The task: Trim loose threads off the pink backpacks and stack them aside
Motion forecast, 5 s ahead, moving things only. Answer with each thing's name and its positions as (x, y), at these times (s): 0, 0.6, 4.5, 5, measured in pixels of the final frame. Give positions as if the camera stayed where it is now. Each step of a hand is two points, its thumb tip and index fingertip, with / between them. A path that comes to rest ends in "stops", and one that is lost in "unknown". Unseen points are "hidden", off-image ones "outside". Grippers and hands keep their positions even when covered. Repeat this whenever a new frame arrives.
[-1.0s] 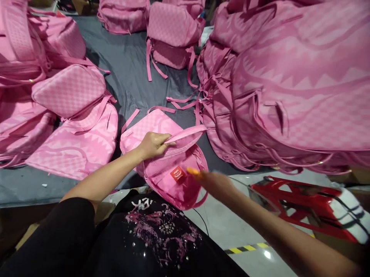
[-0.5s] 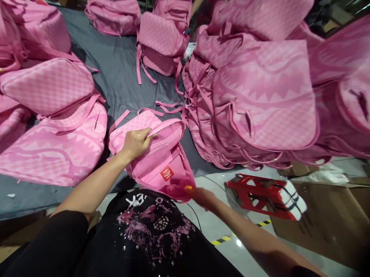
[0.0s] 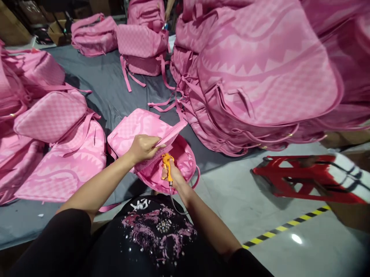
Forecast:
yellow air blow gun: (181, 177) (167, 166) (133, 169) (137, 181)
pink patterned backpack: (151, 148) (159, 141) hidden hidden
pink patterned backpack: (66, 168) (66, 168) (51, 172) (78, 161)
left hand: (163, 145)/(154, 148) (162, 140)/(150, 143) (79, 198)/(81, 187) outside/(31, 78)

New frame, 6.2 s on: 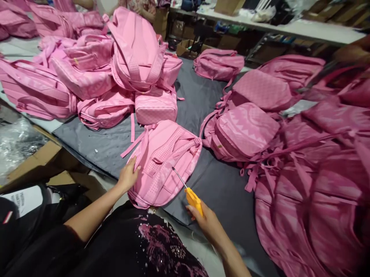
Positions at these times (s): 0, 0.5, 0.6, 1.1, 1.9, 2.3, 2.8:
yellow air blow gun: (194, 200) (165, 176) (174, 153) (196, 154) (202, 181) (214, 178) (179, 210)
left hand: (140, 167)/(137, 156) (130, 156)/(141, 161) (131, 155)/(141, 160) (156, 169)/(155, 158) (159, 173)/(161, 170) (170, 180)/(168, 169) (139, 157)/(142, 160)
right hand: (191, 204)/(191, 200) (163, 168)/(168, 171) (163, 167)/(169, 169) (189, 161)/(196, 162) (204, 179)/(206, 181) (207, 190)/(213, 190) (179, 215)/(178, 219)

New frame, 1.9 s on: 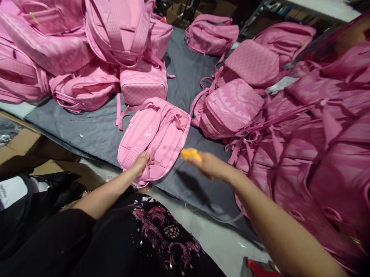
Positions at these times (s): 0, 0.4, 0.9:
yellow air blow gun: (191, 155) (202, 152) (170, 185)
left hand: (150, 152)/(152, 150) (160, 158)/(159, 148) (128, 137)/(131, 140)
right hand: (192, 153)/(194, 155) (195, 162)/(200, 163) (170, 189)/(169, 192)

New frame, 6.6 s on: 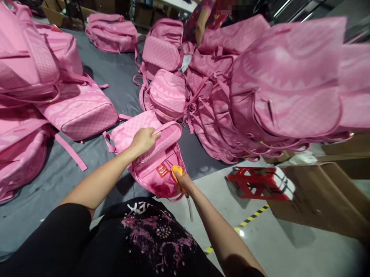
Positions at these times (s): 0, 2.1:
yellow air blow gun: (177, 173) (173, 155)
left hand: (159, 134)/(154, 140) (163, 195)/(162, 197)
right hand: (170, 171)/(173, 181) (165, 148)/(171, 147)

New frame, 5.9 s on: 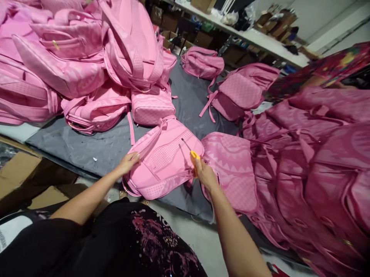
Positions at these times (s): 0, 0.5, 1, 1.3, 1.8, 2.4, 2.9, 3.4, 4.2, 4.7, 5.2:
yellow air blow gun: hidden (167, 163) (196, 185) (211, 192) (221, 183) (181, 223) (170, 206) (168, 212) (165, 222) (167, 219) (168, 220)
pink patterned backpack: (165, 159) (161, 158) (163, 157) (163, 157) (167, 159) (168, 158) (174, 157) (176, 157) (178, 158) stops
left hand: (140, 156)/(141, 158) (128, 150)/(132, 156) (162, 187)/(166, 170) (161, 188)/(169, 174) (163, 170)/(165, 168) (138, 152)/(139, 153) (146, 152)/(153, 157) (145, 148)/(155, 152) (163, 166)/(162, 163) (162, 180)/(176, 171) (168, 215)/(169, 208)

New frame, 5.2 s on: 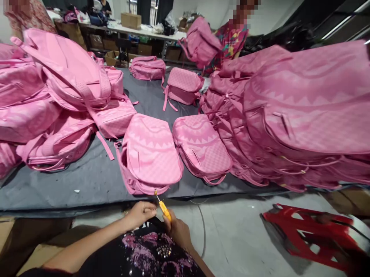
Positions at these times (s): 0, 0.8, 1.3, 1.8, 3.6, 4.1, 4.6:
yellow air blow gun: (165, 211) (179, 194) (178, 180) (178, 169) (185, 136) (178, 86) (175, 76)
pink patterned backpack: (150, 154) (155, 160) (159, 165) (149, 158) (146, 149) (153, 139) (156, 139)
left hand: (156, 205)/(158, 198) (152, 145)/(149, 150) (154, 158)/(158, 159) (146, 140)/(142, 145) (151, 153)/(152, 155) (156, 145)/(157, 149) (154, 142)/(155, 146)
right hand: (165, 215)/(164, 213) (181, 196)/(175, 199) unknown

